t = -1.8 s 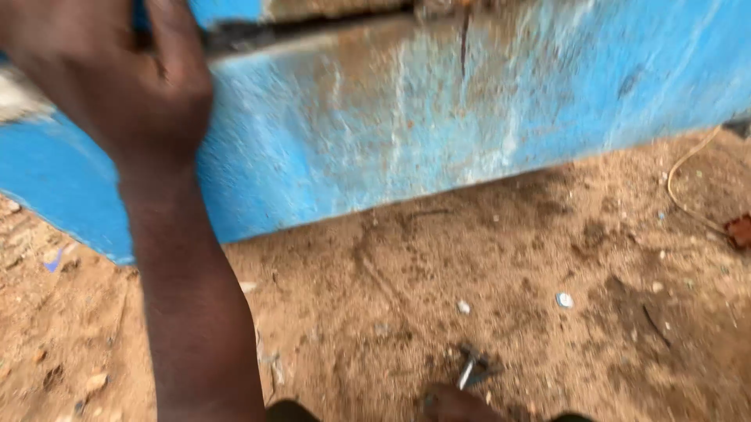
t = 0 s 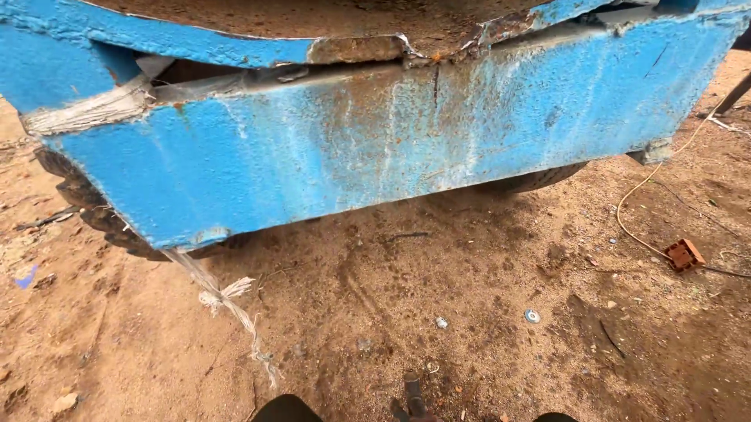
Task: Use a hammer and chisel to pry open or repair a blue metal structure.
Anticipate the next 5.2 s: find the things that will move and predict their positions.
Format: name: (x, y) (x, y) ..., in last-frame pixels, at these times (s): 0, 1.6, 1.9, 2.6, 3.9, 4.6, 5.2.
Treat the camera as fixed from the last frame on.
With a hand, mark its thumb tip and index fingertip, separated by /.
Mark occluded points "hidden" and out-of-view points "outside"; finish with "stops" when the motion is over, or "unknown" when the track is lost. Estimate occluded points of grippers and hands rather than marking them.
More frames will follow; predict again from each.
blue steel chisel: hidden (576, 113) (591, 118) (616, 97) (597, 110) (586, 118) (587, 121)
metal-handled sledge hammer: hidden hidden (653, 412) (737, 323) outside outside outside

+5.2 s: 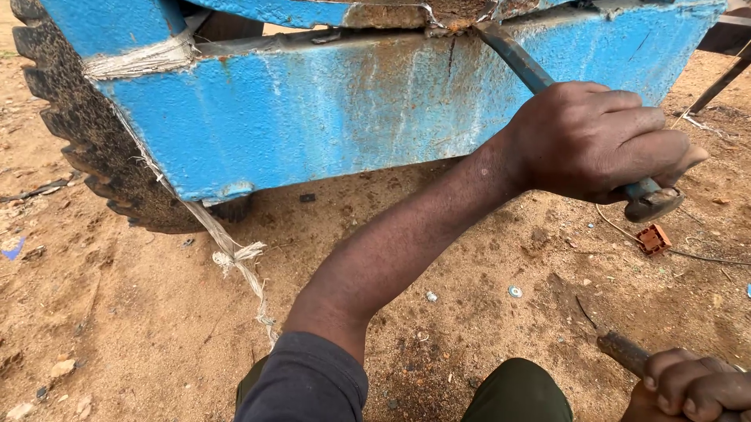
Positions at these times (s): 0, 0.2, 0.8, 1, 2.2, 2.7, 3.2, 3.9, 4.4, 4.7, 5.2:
blue steel chisel: (568, 115) (575, 112) (581, 118) (586, 126) (560, 107) (526, 117) (527, 120) (495, 140) (497, 138) (476, 122) (484, 137)
metal-handled sledge hammer: (686, 387) (684, 391) (678, 393) (667, 406) (615, 296) (674, 378) (594, 308) (638, 417) (594, 406) (515, 340) (605, 388)
left hand: (687, 169)/(688, 145) (691, 167)/(695, 141) (700, 174)/(716, 152) (706, 161)/(723, 153) (676, 158)/(663, 139) (628, 176)/(598, 167) (622, 187)/(589, 184) (567, 202)/(531, 206) (569, 189)/(534, 203) (549, 167)/(518, 181) (556, 179)/(524, 197)
right hand: (731, 391)/(692, 403) (719, 395)/(692, 405) (709, 395)/(682, 402) (718, 369)/(705, 379) (582, 293)/(573, 292) (638, 374)/(605, 360) (554, 300)/(536, 314) outside/(605, 385) (585, 409)/(567, 396) (469, 311)/(472, 321) (568, 353)/(563, 368)

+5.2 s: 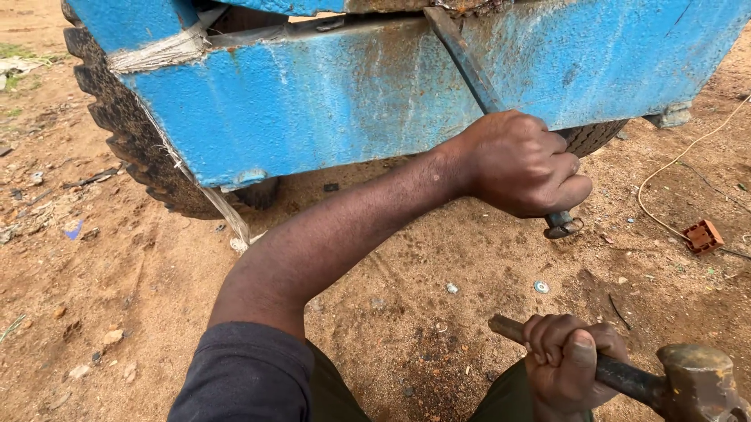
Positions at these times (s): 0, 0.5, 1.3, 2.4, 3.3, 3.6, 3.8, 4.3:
blue steel chisel: (496, 114) (502, 121) (495, 115) (480, 182) (560, 176) (562, 165) (556, 158) (562, 162)
metal-handled sledge hammer: (628, 377) (526, 320) (578, 360) outside hidden outside outside (464, 387)
left hand: (574, 156)/(539, 176) (589, 168)/(552, 182) (578, 166)/(541, 181) (480, 200)/(466, 192) (568, 199)/(552, 199) (563, 184)/(544, 189) (560, 187)/(538, 187) (579, 188)/(557, 182)
right hand: (588, 339)/(582, 355) (483, 294)/(483, 308) (588, 343)/(562, 366) outside outside (548, 417)/outside outside (431, 328)/(425, 348)

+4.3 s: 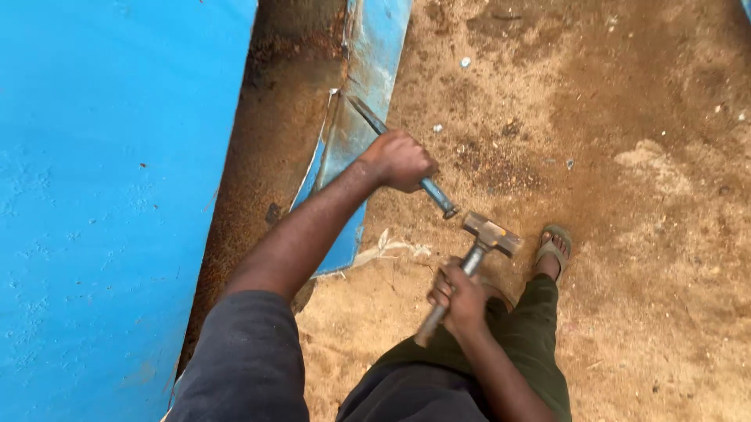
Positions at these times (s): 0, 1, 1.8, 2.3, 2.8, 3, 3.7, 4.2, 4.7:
metal-handled sledge hammer: (469, 264) (614, 285) (508, 250) (588, 297) (597, 296) (593, 292) (489, 265) (493, 246) (566, 258)
right hand: (448, 263)/(454, 270) (588, 270)/(582, 290) (480, 251)/(487, 265) (558, 272)/(545, 291) (572, 273)/(553, 298) (566, 270)/(550, 291) (464, 261)/(467, 272) (478, 243)/(473, 253) (525, 249)/(529, 266)

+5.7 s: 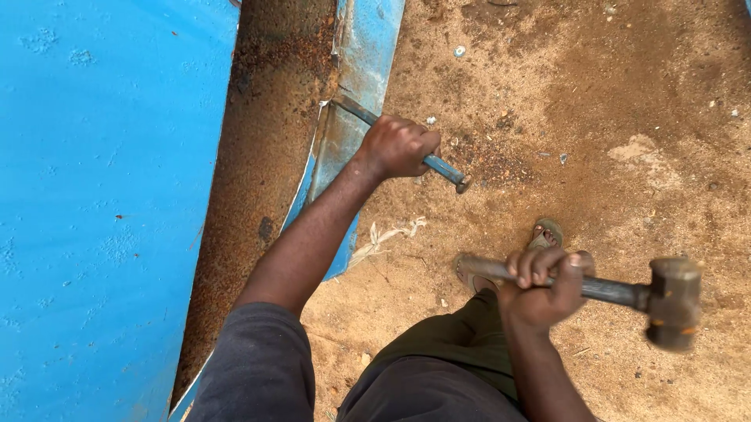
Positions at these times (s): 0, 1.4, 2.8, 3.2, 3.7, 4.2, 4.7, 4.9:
metal-handled sledge hammer: (604, 290) (572, 255) (585, 227) (494, 216) (603, 183) (518, 214) (606, 108) (607, 84)
left hand: (427, 139)/(424, 144) (424, 140)/(415, 150) (425, 138)/(417, 151) (424, 134)/(417, 145) (419, 122)/(416, 134) (417, 125)/(412, 128) (422, 128)/(418, 134) (417, 115)/(411, 124)
right hand: (547, 250)/(537, 269) (516, 245)/(518, 263) (547, 230)/(554, 245) (472, 223)/(478, 238) (563, 186)/(569, 206) (485, 221)/(496, 233) (581, 117)/(590, 136) (583, 95)/(595, 116)

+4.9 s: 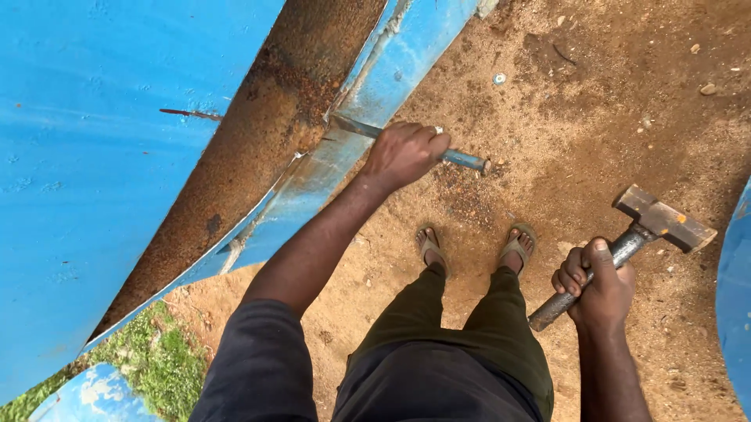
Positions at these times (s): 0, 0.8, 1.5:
blue steel chisel: (411, 144) (417, 135) (413, 127)
metal-handled sledge hammer: (624, 247) (720, 181) (707, 187)
left hand: (443, 138)/(432, 143) (449, 116)/(437, 121) (447, 111)/(435, 116)
right hand: (598, 242)/(594, 264) (686, 170)/(679, 204) (654, 166)/(639, 184)

